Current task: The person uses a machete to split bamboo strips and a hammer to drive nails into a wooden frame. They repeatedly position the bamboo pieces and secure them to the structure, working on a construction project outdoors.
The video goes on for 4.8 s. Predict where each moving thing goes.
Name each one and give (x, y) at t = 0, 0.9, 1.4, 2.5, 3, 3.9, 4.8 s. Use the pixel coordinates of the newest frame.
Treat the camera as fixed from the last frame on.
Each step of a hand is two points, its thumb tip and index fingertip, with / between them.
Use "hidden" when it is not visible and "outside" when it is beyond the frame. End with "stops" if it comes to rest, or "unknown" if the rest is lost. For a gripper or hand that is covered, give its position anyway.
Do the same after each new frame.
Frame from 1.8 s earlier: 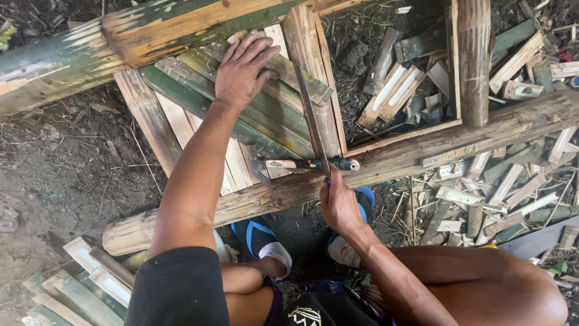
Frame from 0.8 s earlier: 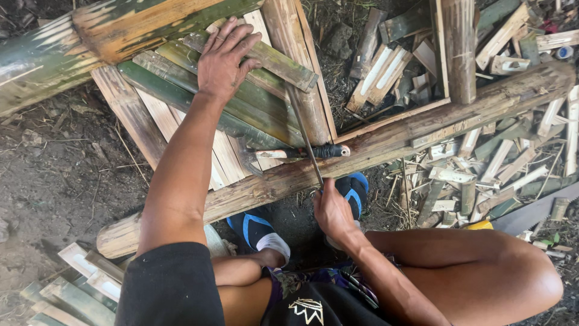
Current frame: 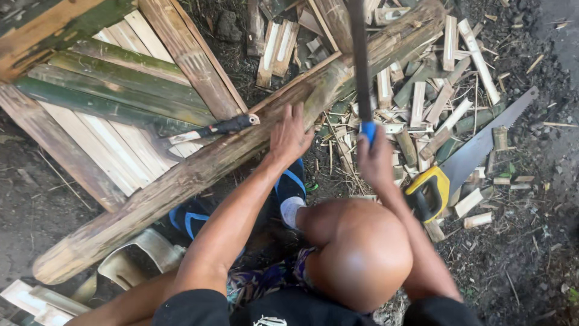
machete with blue handle: (362, 72) (334, 67) (370, 97) (362, 76) (358, 65) (398, 49) (349, 51)
pale olive bamboo strip: (312, 104) (316, 106) (332, 82) (312, 66) (297, 75) (297, 76) (292, 78)
left hand: (314, 129)/(299, 104) (314, 129)/(305, 120) (319, 123)/(310, 112) (289, 86)/(296, 71) (298, 92)/(299, 85) (301, 89)/(302, 83) (299, 89)/(301, 78)
right hand: (362, 135)/(364, 131) (335, 120)/(343, 109) (347, 112)/(355, 102) (347, 123)/(354, 119) (346, 107)/(353, 97) (364, 106)/(375, 95) (347, 106)/(352, 103)

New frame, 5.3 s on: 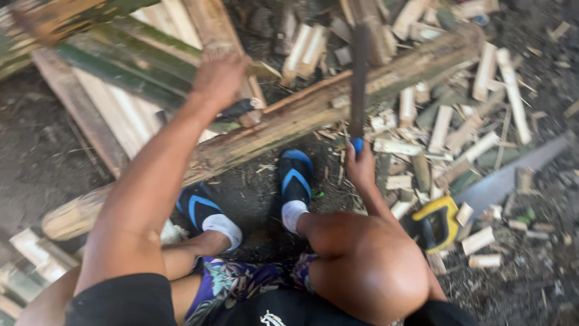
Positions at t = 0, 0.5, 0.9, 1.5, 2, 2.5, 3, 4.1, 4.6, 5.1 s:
machete with blue handle: (359, 95) (361, 130) (375, 121) stops
claw hammer: (222, 113) (222, 113) (222, 113) (222, 113) (207, 126) (235, 83) (236, 54) (220, 51) (226, 45) (229, 55)
pale olive bamboo strip: (246, 66) (174, 36) (157, 24) (157, 28) (152, 28) (152, 28) (176, 31) (183, 34) (186, 38) (173, 32)
left hand: (233, 76)/(245, 58) (159, 43)/(175, 21) (102, 98)/(103, 94) (161, 244)/(156, 237) (157, 251)/(155, 254) (138, 132)/(132, 123) (200, 33)/(198, 32) (196, 39)/(189, 19) (189, 37)/(189, 18) (133, 180)/(129, 177)
right hand: (349, 146)/(354, 149) (346, 127)/(357, 133) (174, 28)/(170, 6) (177, 40)/(162, 11) (195, 144)/(186, 124) (223, 95)/(221, 79) (233, 70)/(216, 27) (216, 65)/(192, 27) (224, 67)/(204, 22) (222, 71)/(211, 35)

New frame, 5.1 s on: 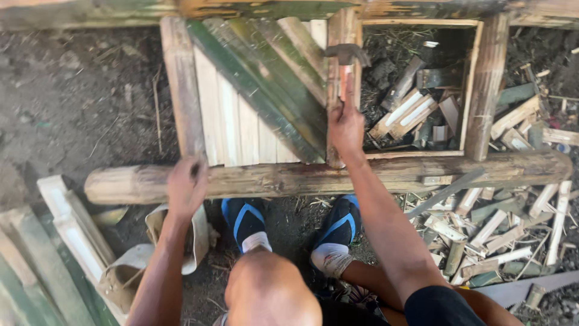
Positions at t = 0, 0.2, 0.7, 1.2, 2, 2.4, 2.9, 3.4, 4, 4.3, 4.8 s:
claw hammer: (345, 91) (343, 94) (338, 99) (340, 96) (329, 96) (330, 97) (335, 96) (328, 71) (305, 42) (312, 48) (301, 24)
left hand: (204, 166)/(199, 161) (184, 238)/(180, 229) (186, 242)/(187, 239) (184, 244)/(181, 243) (168, 227)/(171, 223) (170, 222)/(170, 211) (260, 66)/(259, 56) (284, 29)/(283, 22) (282, 33)/(279, 19) (311, 86)/(317, 58) (313, 82)/(316, 57)
right hand: (339, 105)/(352, 75) (338, 108)/(351, 77) (334, 109)/(347, 78) (336, 107)/(351, 78) (331, 111)/(338, 83) (331, 111)/(340, 86) (334, 110)/(344, 86) (332, 98)/(341, 64) (313, 75)/(314, 36) (316, 73)/(318, 40) (312, 65)/(315, 30)

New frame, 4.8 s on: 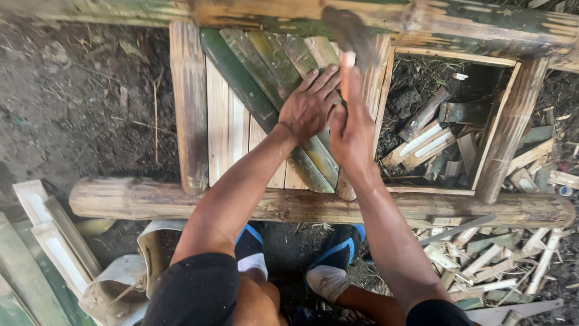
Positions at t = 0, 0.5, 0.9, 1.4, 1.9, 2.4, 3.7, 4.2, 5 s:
machete with blue handle: (443, 235) (443, 235) (443, 235) (443, 235) (443, 235) (443, 235) (443, 235) (443, 235) (423, 217)
claw hammer: (348, 72) (435, 158) (388, 255) (377, 291) (341, 261) (334, 238) (377, 227) (356, 211) (356, 211)
short dark green bamboo strip: hidden hidden hidden hidden hidden hidden (491, 258) (411, 260) (350, 55)
left hand: (338, 109)/(344, 80) (312, 81)/(313, 69) (369, 157)/(368, 150) (427, 301)/(438, 284) (362, 265)/(366, 249) (360, 254)/(365, 241) (435, 253)/(441, 239) (401, 258)/(404, 245) (351, 67)/(340, 57)
right hand: (345, 102)/(358, 69) (422, 168)/(430, 143) (360, 237)/(366, 220) (388, 284)/(391, 275) (405, 271)/(410, 265) (446, 249)/(470, 251) (476, 278)/(479, 270) (431, 262)/(432, 255) (382, 236)/(392, 234)

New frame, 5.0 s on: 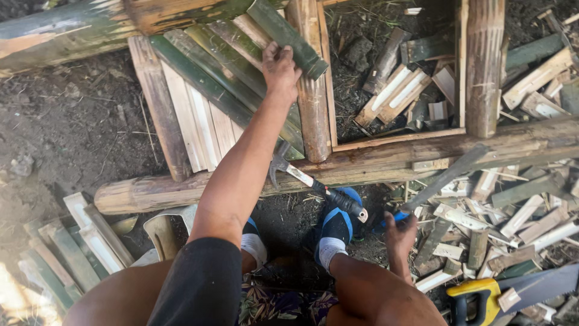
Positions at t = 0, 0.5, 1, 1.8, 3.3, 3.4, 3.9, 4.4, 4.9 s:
machete with blue handle: (434, 186) (490, 185) outside (463, 147) (510, 180) (552, 198) (493, 173) (468, 148) (418, 52)
short dark green bamboo strip: (288, 38) (427, 160) (437, 178) (429, 185) (440, 173) (438, 168) (435, 165) (426, 189) (351, 85)
left hand: (291, 48)/(281, 42) (414, 182)/(404, 157) (430, 196)/(422, 187) (422, 202)/(417, 182) (425, 195)/(420, 174) (424, 192)/(417, 174) (418, 187)/(413, 171) (411, 200)/(414, 177) (330, 99)/(331, 88)
right hand: (387, 213)/(402, 211) (425, 222)/(436, 223) (504, 254)/(524, 252) (448, 199)/(460, 195) (462, 229)/(484, 220) (468, 240)/(481, 234) (453, 221)/(474, 214) (435, 201)/(437, 201) (373, 105)/(382, 102)

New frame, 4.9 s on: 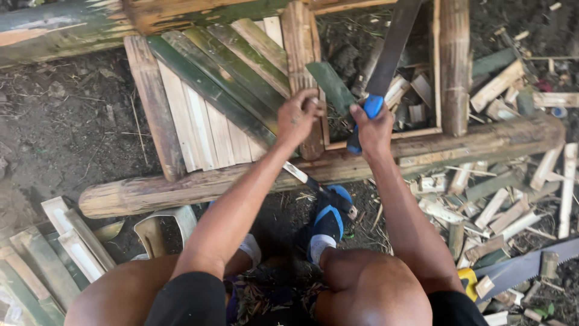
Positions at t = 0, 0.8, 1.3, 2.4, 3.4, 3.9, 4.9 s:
machete with blue handle: (389, 59) (329, 26) (308, 82) (293, 76) (472, 147) (447, 159) (408, 139)
short dark green bamboo strip: (332, 88) (292, 42) (292, 41) (295, 42) (372, 97) (397, 159) (386, 155)
left hand: (314, 100)/(315, 91) (278, 41)/(284, 21) (276, 40)/(279, 14) (269, 38)/(278, 18) (354, 109)/(348, 87) (393, 177)/(374, 169) (381, 168)/(376, 150)
right hand: (352, 106)/(360, 103) (319, 52)/(328, 43) (312, 145)/(323, 112) (297, 138)/(305, 103) (411, 208)/(413, 206) (424, 208)/(437, 199) (393, 187)/(402, 185)

